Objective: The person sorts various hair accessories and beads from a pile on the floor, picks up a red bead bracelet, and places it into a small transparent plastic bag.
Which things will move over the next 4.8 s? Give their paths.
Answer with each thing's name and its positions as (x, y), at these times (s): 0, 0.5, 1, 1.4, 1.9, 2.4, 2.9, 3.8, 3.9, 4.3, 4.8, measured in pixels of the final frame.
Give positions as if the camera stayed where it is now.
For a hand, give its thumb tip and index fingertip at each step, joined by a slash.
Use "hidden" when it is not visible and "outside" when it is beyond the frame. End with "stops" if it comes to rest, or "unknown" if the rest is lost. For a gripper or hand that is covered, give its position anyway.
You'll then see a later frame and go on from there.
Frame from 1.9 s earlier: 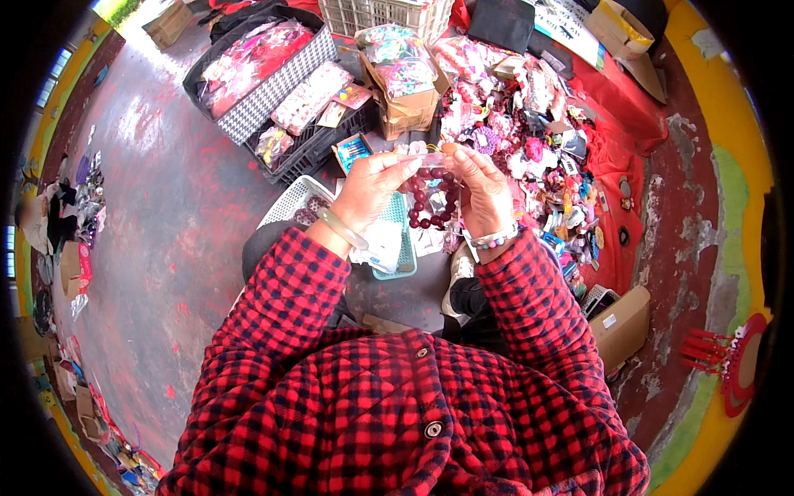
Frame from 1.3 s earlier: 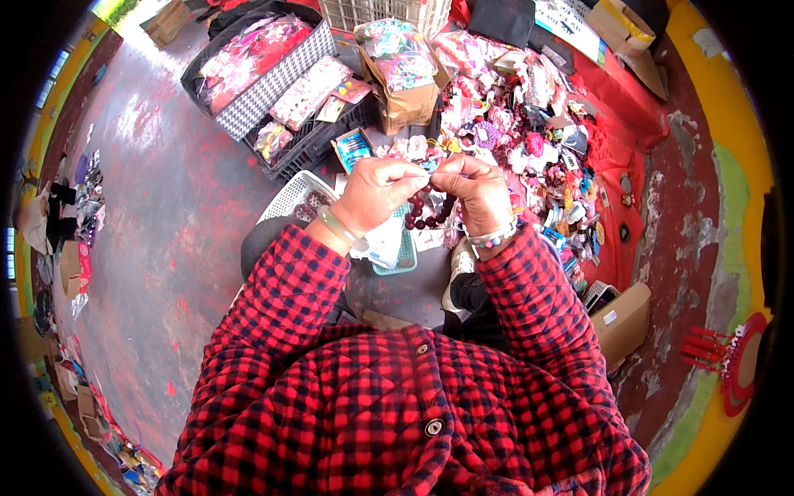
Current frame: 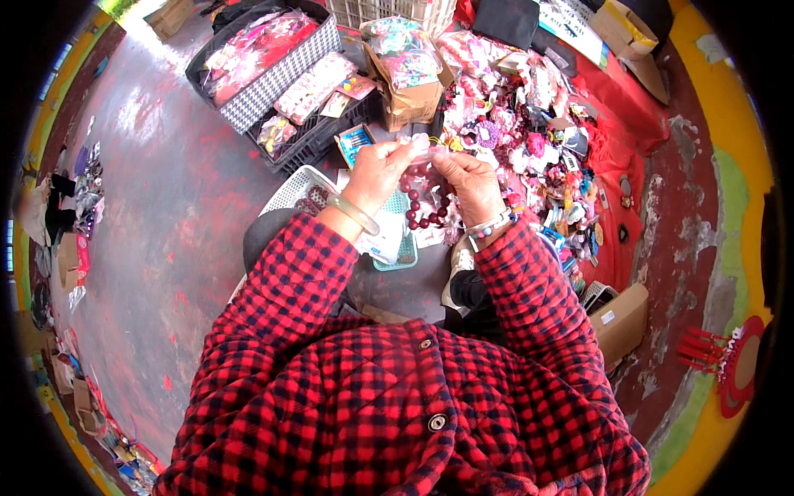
small clear plastic bag with dark red bead bracelet: (428, 193) (436, 174) (431, 177) (424, 180) (434, 174) (433, 183) (430, 173) (426, 183) (425, 185) (426, 192) (431, 190)
left hand: (417, 147)/(422, 153) (432, 177)/(433, 175) (425, 181)/(431, 177) (422, 174)/(431, 167) (429, 183)/(429, 172) (427, 155)/(431, 152) (424, 160)/(428, 152) (418, 169)/(422, 158) (417, 170)/(421, 161) (420, 174)/(421, 169) (424, 175)/(426, 174)
right hand: (442, 157)/(433, 161) (462, 145)/(455, 145) (454, 148)/(447, 147) (448, 154)/(439, 156) (461, 145)/(454, 144) (455, 148)/(446, 149) (444, 163)/(438, 149) (439, 172)/(436, 158) (436, 173)/(434, 160) (434, 179)/(435, 170) (442, 176)/(442, 171)

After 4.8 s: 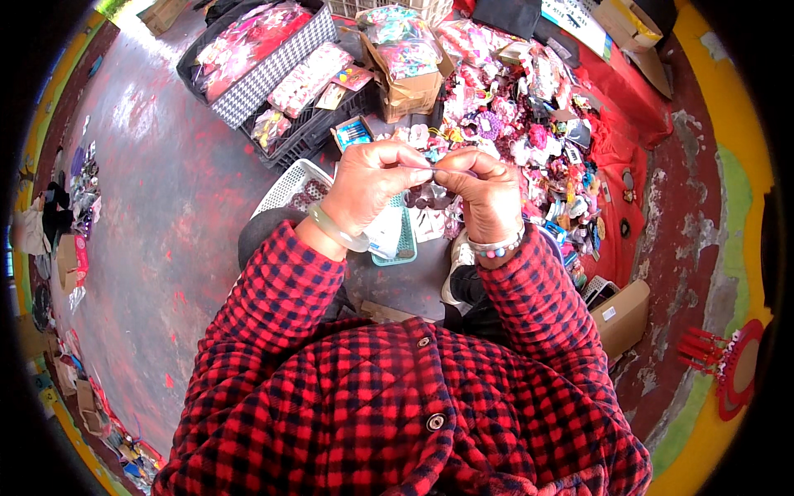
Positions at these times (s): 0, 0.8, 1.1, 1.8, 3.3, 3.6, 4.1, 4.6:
left hand: (424, 174)/(426, 173) (421, 160)/(423, 156) (430, 165)/(433, 161) (422, 165)/(428, 159) (418, 155)/(428, 152) (420, 155)/(426, 155) (421, 165)/(424, 163) (411, 159)/(413, 157)
right hand: (443, 175)/(443, 170) (451, 158)/(452, 154) (452, 161)/(450, 160) (461, 152)/(450, 151) (476, 139)/(465, 142) (451, 157)/(446, 151) (450, 169)/(448, 166) (459, 161)/(442, 161)

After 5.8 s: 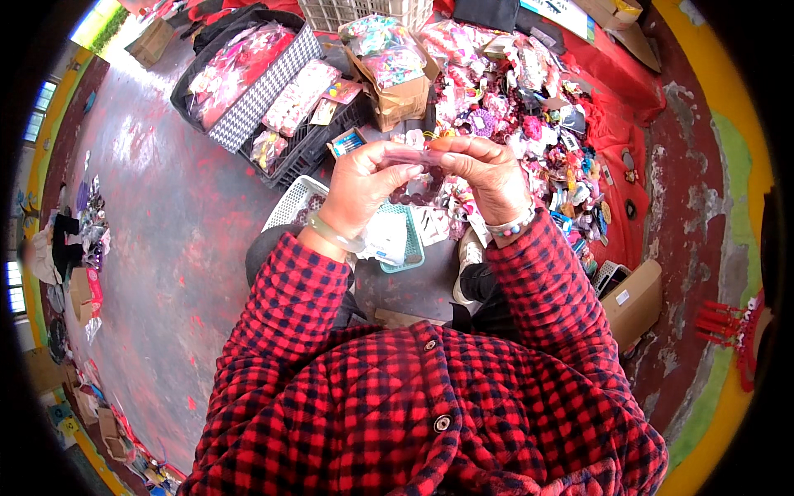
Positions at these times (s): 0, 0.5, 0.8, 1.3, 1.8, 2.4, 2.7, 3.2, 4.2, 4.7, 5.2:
small clear plastic bag with dark red bead bracelet: (419, 177) (421, 177) (419, 179) (418, 179) (420, 180) (423, 186) (424, 189) (415, 187) (422, 186) (437, 195) (416, 151)
left hand: (415, 169)/(420, 156) (418, 181)/(424, 164) (416, 174)/(420, 159) (413, 177)/(415, 160) (415, 175)/(418, 166) (420, 190)/(412, 162) (419, 193)/(419, 182) (411, 185)/(412, 183) (402, 158)/(407, 157) (416, 161)/(425, 160) (381, 140)/(385, 147)
right hand: (443, 160)/(437, 151) (444, 170)/(440, 168) (439, 168)/(437, 165) (437, 177)/(436, 165) (435, 172)/(435, 169) (445, 175)/(441, 179) (440, 183)/(442, 177) (431, 184)/(431, 180) (440, 157)/(435, 158) (445, 154)/(444, 162) (475, 120)/(476, 109)

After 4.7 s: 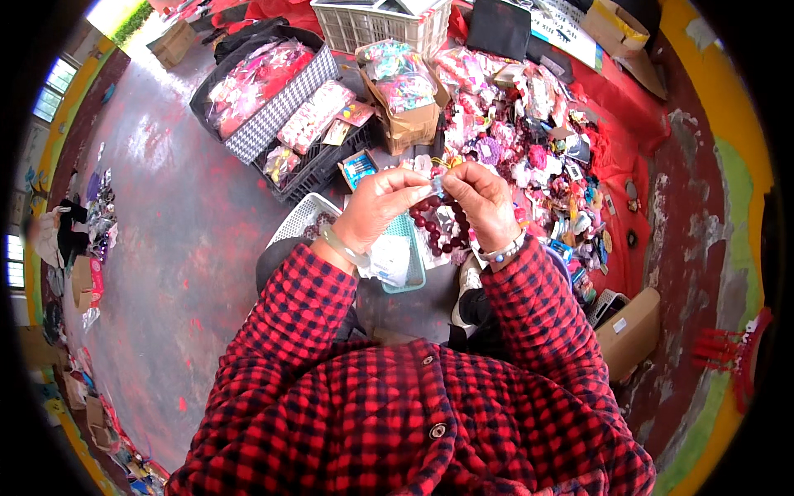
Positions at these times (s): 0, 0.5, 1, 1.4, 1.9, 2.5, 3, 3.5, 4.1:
small clear plastic bag with dark red bead bracelet: (439, 219) (421, 177) (434, 159) (442, 161) (430, 157) (441, 176) (435, 176) (425, 179) (440, 176)
left hand: (421, 187)/(430, 186) (389, 165)/(393, 171) (396, 163)/(401, 167) (401, 165)/(409, 167) (391, 161)/(398, 164) (402, 173)/(406, 173) (401, 164)/(413, 163) (390, 163)/(405, 160) (407, 173)/(412, 183)
right hand: (448, 182)/(447, 188) (478, 150)/(480, 139) (445, 166)/(445, 163) (448, 171)/(452, 161) (464, 158)/(459, 148) (455, 166)/(456, 159) (451, 165)/(452, 161) (439, 171)/(435, 166) (457, 162)/(456, 158)

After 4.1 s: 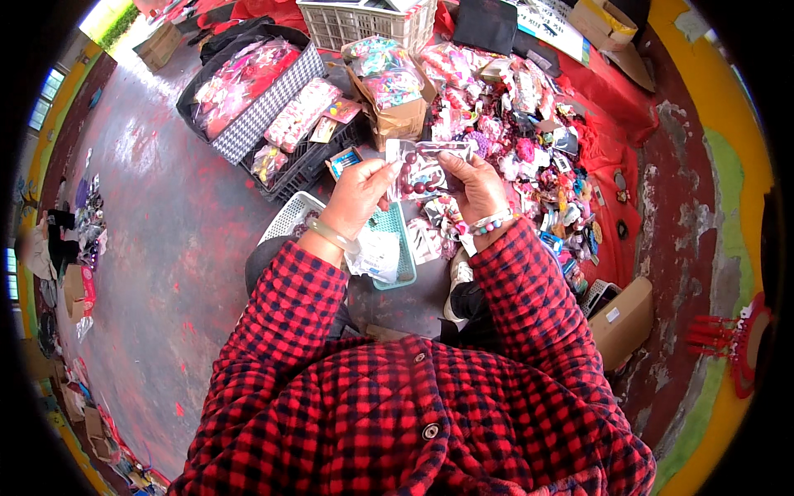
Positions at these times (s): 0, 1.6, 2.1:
small clear plastic bag with dark red bead bracelet: (428, 170) (416, 151) (417, 155)
left hand: (394, 168)/(400, 177) (379, 157)/(385, 177) (378, 151)/(382, 168)
right hand: (445, 155)/(443, 151) (432, 163)/(425, 158) (425, 168)/(416, 163)

